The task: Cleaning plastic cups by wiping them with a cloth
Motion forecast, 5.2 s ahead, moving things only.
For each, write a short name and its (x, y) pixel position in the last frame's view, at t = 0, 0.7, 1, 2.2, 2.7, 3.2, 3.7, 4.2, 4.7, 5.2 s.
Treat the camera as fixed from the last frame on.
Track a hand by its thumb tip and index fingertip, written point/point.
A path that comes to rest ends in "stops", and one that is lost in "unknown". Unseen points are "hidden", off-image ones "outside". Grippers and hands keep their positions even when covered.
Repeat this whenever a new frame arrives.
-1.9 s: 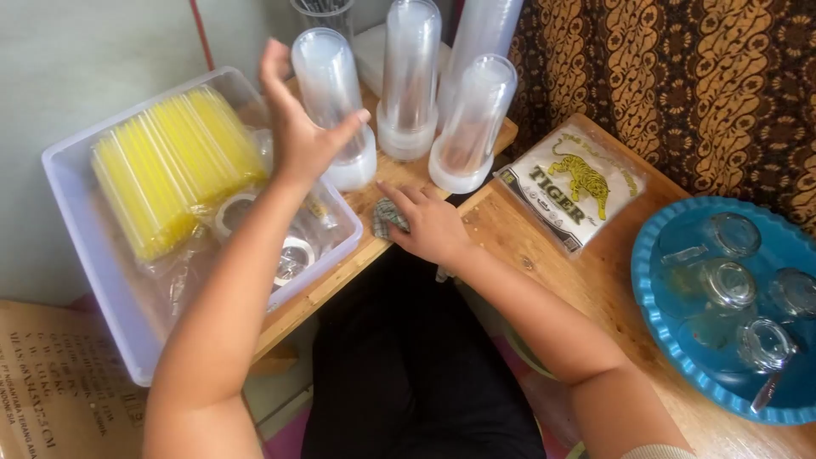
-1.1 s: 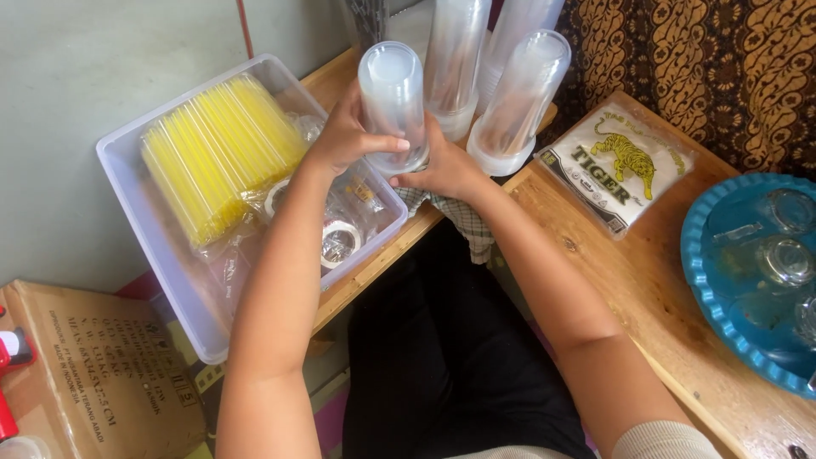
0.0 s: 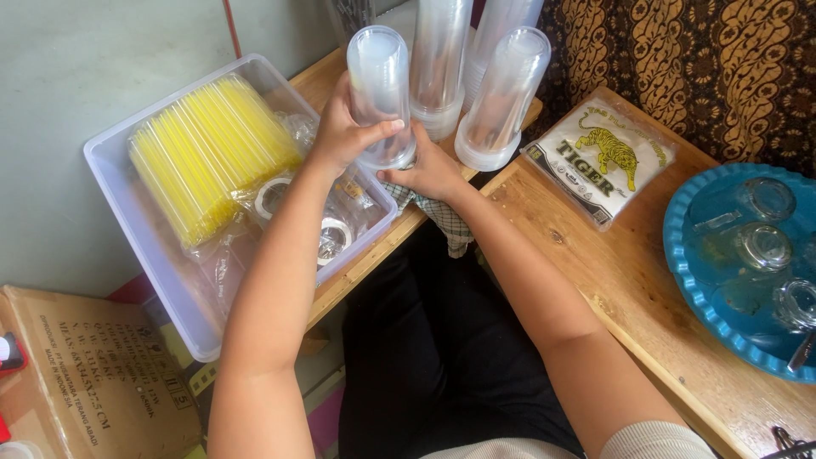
clear plastic cup: (380, 91) (376, 68) (374, 26) (414, 177) (419, 191) (427, 182) (436, 178) (457, 190) (411, 177) (435, 186)
green and white checked cloth: (437, 214) (437, 216) (433, 215) (486, 200) (477, 219) (469, 203) (437, 191) (449, 189) (437, 196) (441, 202)
left hand: (399, 125)/(374, 71) (409, 89)/(355, 42) (399, 23)/outside (456, 207)/(395, 141) (480, 223)/(431, 156) (476, 223)/(411, 158) (475, 230)/(453, 174) (484, 234)/(459, 163) (459, 188)/(449, 178) (475, 229)/(448, 174)
right hand: (378, 175)/(399, 120) (375, 172)/(402, 122) (370, 164)/(407, 108) (500, 185)/(506, 149) (459, 200)/(460, 171) (464, 195)/(481, 178) (463, 235)/(449, 195) (468, 237)/(474, 182) (455, 226)/(464, 179) (487, 212)/(474, 189)

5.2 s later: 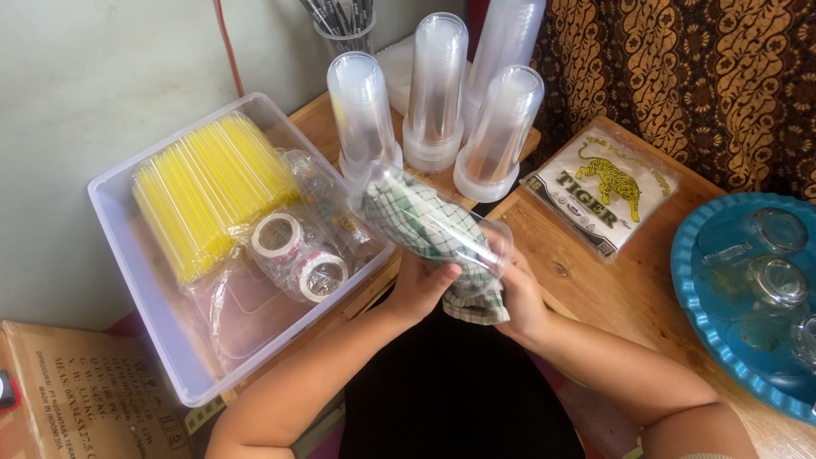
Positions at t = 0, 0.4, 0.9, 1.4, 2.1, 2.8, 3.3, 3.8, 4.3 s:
clear plastic cup: (430, 222) (427, 222) (450, 260) (447, 263) (451, 248) (455, 247) (463, 228) (456, 232) (454, 235)
green and white checked cloth: (436, 238) (421, 224) (433, 253) (436, 255) (437, 240) (447, 235) (451, 221) (437, 222) (440, 226)
left hand: (471, 266)/(443, 209) (465, 263)/(421, 194) (489, 313)/(466, 236) (367, 235)/(377, 187) (398, 220)/(387, 171) (434, 239)/(406, 190) (472, 272)/(425, 189) (470, 274)/(436, 198) (467, 260)/(450, 209)
right hand: (483, 250)/(470, 225) (454, 276)/(447, 242) (467, 314)/(463, 238) (478, 312)/(461, 227) (461, 264)/(450, 207) (460, 263)/(452, 240) (470, 232)/(456, 223) (462, 287)/(460, 204) (450, 258)/(460, 243)

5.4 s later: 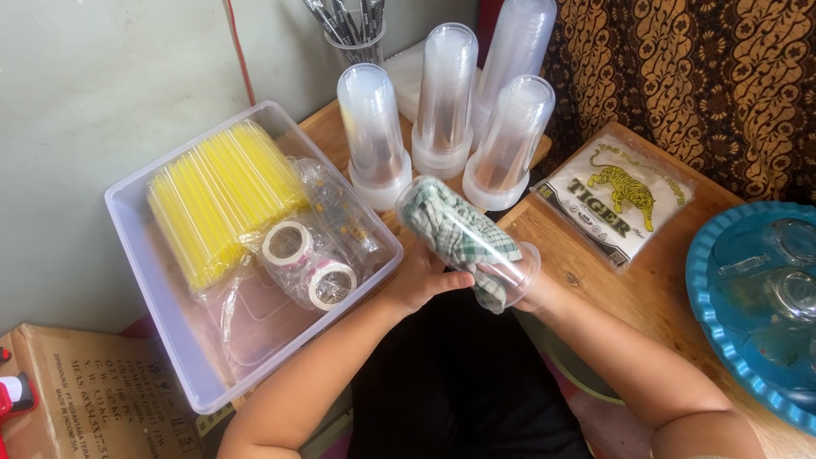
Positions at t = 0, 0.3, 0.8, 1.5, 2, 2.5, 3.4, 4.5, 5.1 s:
green and white checked cloth: (459, 238) (450, 232) (454, 239) (452, 237) (450, 222) (447, 220) (453, 227) (451, 234) (456, 235)
left hand: (478, 283)/(459, 213) (483, 279)/(463, 224) (477, 284)/(462, 225) (481, 276)/(452, 214) (463, 262)/(434, 197) (481, 273)/(430, 198) (469, 265)/(435, 203) (478, 283)/(464, 226) (482, 284)/(468, 223)
right hand: (467, 251)/(481, 271) (452, 271)/(456, 225) (462, 251)/(455, 250) (478, 276)/(484, 225) (469, 276)/(477, 223) (467, 283)/(477, 227) (476, 284)/(487, 225) (448, 261)/(461, 220) (454, 260)/(447, 231)

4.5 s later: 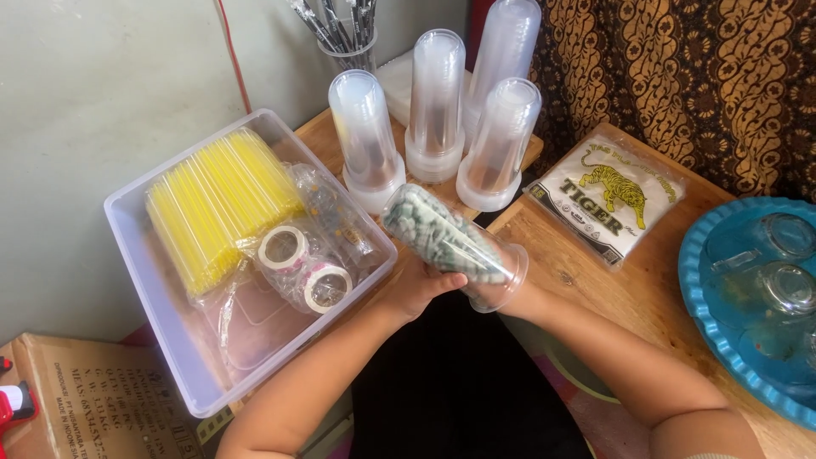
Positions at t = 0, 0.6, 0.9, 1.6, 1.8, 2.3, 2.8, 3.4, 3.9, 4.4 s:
clear plastic cup: (455, 246) (454, 240) (453, 243) (451, 240) (455, 248) (443, 241) (450, 246) (457, 251) (452, 262) (450, 262)
green and white checked cloth: (444, 237) (447, 238) (441, 237) (443, 234) (437, 244) (430, 235) (432, 244) (448, 255) (437, 255) (435, 253)
left hand: (471, 284)/(456, 229) (475, 285)/(460, 226) (475, 280)/(453, 225) (465, 275)/(451, 221) (476, 297)/(464, 233) (476, 291)/(453, 221) (477, 291)/(461, 230) (467, 298)/(456, 234) (461, 295)/(458, 238) (459, 302)/(454, 244)
right hand: (442, 264)/(454, 223) (446, 262)/(438, 233) (436, 257)/(431, 231) (461, 278)/(464, 220) (452, 286)/(461, 218) (455, 309)/(453, 233) (439, 339)/(450, 222) (486, 354)/(455, 223) (458, 359)/(451, 237) (455, 304)/(453, 236)

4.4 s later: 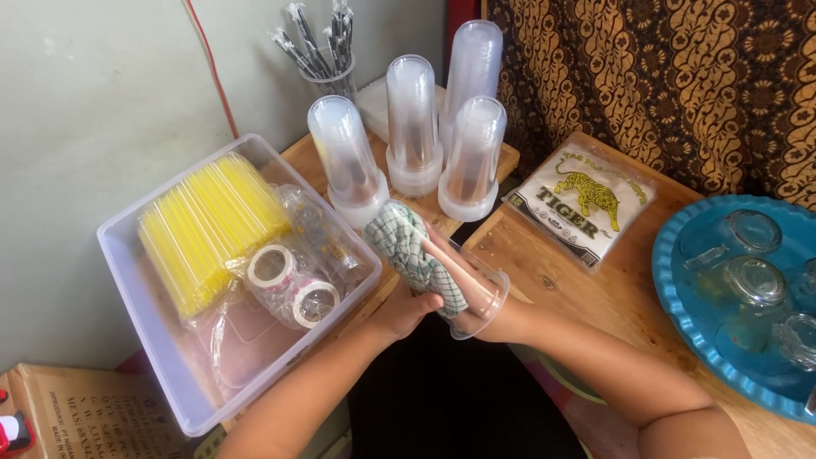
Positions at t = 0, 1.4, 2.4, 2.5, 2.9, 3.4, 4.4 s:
green and white checked cloth: (414, 256) (434, 257) (416, 263) (415, 260) (419, 259) (427, 255) (415, 249)
left hand: (446, 305)/(440, 250) (453, 276)/(434, 222) (454, 284)/(428, 227) (451, 278)/(419, 219) (448, 285)/(432, 235) (452, 287)/(437, 232) (467, 281)/(442, 235)
right hand: (435, 303)/(430, 239) (442, 293)/(453, 247) (426, 339)/(422, 267) (427, 344)/(423, 257) (424, 348)/(425, 252) (437, 351)/(428, 234) (428, 330)/(419, 249)

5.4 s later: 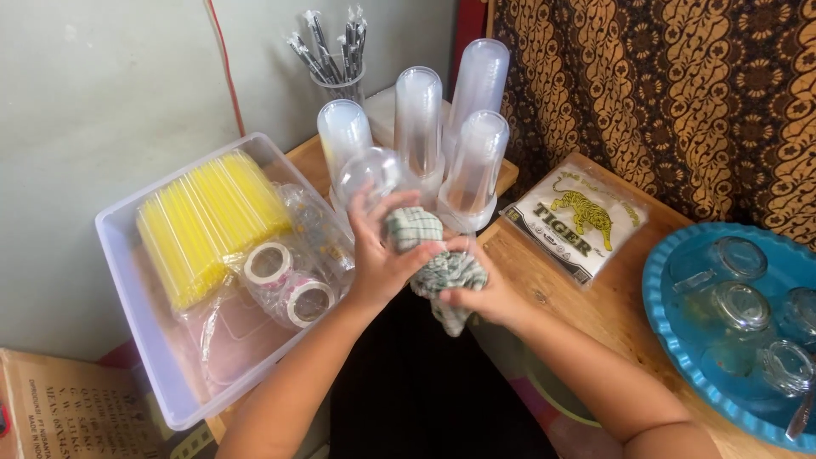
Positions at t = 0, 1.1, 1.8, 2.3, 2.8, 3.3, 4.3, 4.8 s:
clear plastic cup: (390, 204) (478, 160) (478, 165) stops
clear plastic cup: (347, 140) (347, 140) (347, 140) (347, 140) (348, 158) (336, 157) (351, 157) (353, 157)
green and white checked cloth: (436, 264) (429, 276) (427, 281) (423, 255) (394, 254) (380, 252) stops
left hand: (446, 250)/(376, 187) (507, 187)/(452, 138) (498, 196)/(452, 143) (412, 150)/(356, 108) (372, 173)/(327, 137) (355, 161)/(321, 139) (374, 155)/(327, 125) (374, 129)/(340, 99)
right hand: (435, 304)/(443, 251) (425, 279)/(425, 254) (425, 280)/(423, 249) (434, 269)/(436, 248) (403, 265)/(413, 255) (335, 225)/(380, 179) (348, 224)/(381, 182) (352, 225)/(384, 184)

